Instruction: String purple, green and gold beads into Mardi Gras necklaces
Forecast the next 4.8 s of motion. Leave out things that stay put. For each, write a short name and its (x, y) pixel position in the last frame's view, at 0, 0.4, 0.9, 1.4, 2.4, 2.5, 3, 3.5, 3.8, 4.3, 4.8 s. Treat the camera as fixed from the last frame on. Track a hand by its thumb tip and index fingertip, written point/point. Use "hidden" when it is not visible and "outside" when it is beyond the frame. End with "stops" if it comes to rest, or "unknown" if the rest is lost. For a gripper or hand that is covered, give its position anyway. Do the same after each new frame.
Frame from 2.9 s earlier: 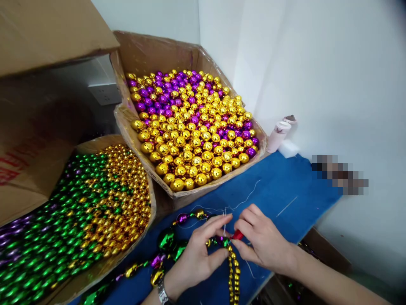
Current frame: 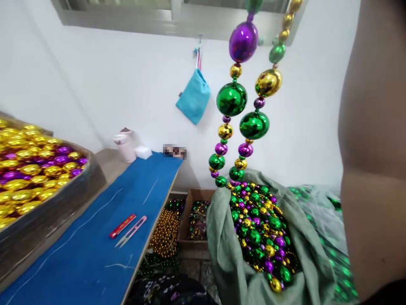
short white thread scrap: (119, 265) (119, 265) (119, 265) (119, 265) (119, 265) (119, 265) (119, 265) (119, 265) (116, 281) outside hidden

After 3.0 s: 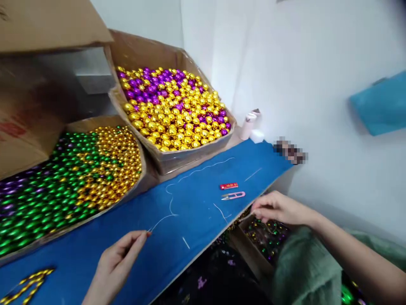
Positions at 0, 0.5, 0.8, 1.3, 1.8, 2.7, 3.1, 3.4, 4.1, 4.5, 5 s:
long white thread: (174, 185) (174, 185) (173, 185) (172, 186) (171, 185) (166, 187) (167, 190) (163, 194) stops
short white thread scrap: (221, 213) (221, 213) (220, 211) (194, 246) hidden hidden hidden hidden hidden hidden hidden
left hand: (152, 238)/(151, 236) (148, 238)/(149, 236) (144, 239)/(146, 237) (135, 245)/(138, 242) (151, 240)/(153, 237) (179, 252)/(184, 243) outside/(79, 286) outside (83, 282)/(99, 272) (142, 230)/(155, 225) (144, 241)/(156, 243)
right hand: (255, 213)/(255, 218) (243, 215)/(242, 219) (223, 219)/(226, 218) (203, 244)/(202, 245) unknown

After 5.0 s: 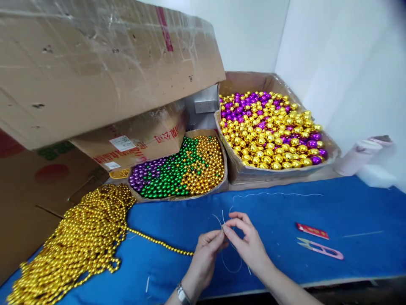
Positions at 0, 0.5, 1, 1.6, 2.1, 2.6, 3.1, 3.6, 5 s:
long gold bead strand: (81, 240) hidden (72, 250) (53, 259) hidden hidden (37, 268) (41, 266) (13, 278)
left hand: (225, 231)/(233, 240) (221, 237)/(222, 252) (214, 237)/(213, 243) (214, 236)/(216, 242) (214, 241)/(212, 250) (213, 239)/(213, 246) (212, 243)/(218, 240) (212, 239)/(217, 241) (116, 229)/(123, 226)
right hand: (226, 227)/(224, 229) (233, 239)/(222, 230) (228, 233)/(223, 241) (217, 243)/(209, 238) (220, 239)/(211, 234) (219, 245)/(210, 242) (219, 239)/(212, 239) (218, 239)/(211, 242) unknown

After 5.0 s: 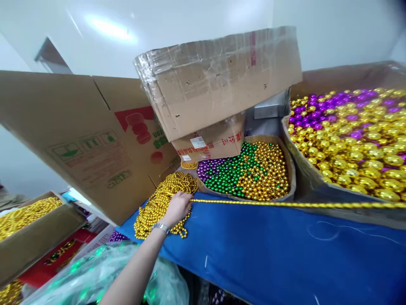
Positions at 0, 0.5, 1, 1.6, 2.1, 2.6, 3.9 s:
long gold bead strand: (164, 206) (166, 205) (184, 208) (186, 196) (188, 199) (182, 202) (181, 204)
long white thread: hidden hidden outside (405, 239) outside (405, 251) (401, 252)
left hand: (192, 201)/(196, 201) (122, 124)/(120, 127) (175, 184)/(179, 182) (289, 228)/(291, 239) (213, 234)/(219, 233) (211, 254)/(213, 251) (213, 253)/(212, 255)

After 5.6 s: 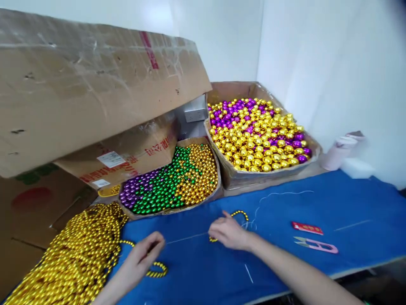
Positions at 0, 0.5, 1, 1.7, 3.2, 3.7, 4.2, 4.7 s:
pink thread snips: (316, 245) (316, 245) (312, 239) (230, 216) hidden (256, 190) (251, 205) (245, 227)
long gold bead strand: (73, 254) (96, 238) (115, 226) (90, 243) (206, 230) stops
short gold bead strand: (236, 215) (270, 200) (277, 201) stops
long white thread: (263, 201) (200, 215) (210, 219) (202, 224) (224, 205) (224, 205) (224, 205) (251, 205)
right hand: (210, 235)/(212, 235) (295, 189)/(294, 183) (317, 242)/(307, 238) (229, 220)/(230, 213) unknown

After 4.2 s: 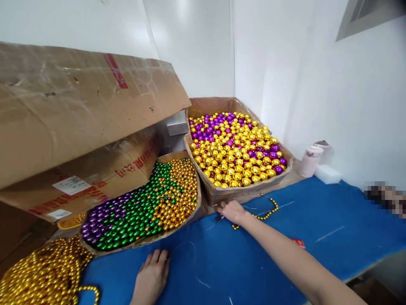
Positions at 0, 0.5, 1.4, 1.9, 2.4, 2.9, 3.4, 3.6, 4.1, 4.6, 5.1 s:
pink thread snips: (235, 225) (227, 255) outside outside outside (321, 266) stops
long white thread: (209, 227) (234, 225) (278, 264) (280, 264) (282, 265) (299, 262) (258, 240) (262, 244) (258, 245) (261, 248) (261, 256)
long beading needle: (330, 234) (330, 234) (330, 234) (330, 234) (330, 234) (330, 234) (330, 234) (330, 234) (330, 234) (315, 227) (274, 265)
left hand: (166, 258)/(168, 253) (190, 251)/(194, 244) outside outside outside (298, 265)/(298, 268) (266, 251)/(264, 250) (268, 254)/(267, 255) (265, 255)/(264, 256) (266, 256)/(268, 258) (268, 266)/(265, 263)

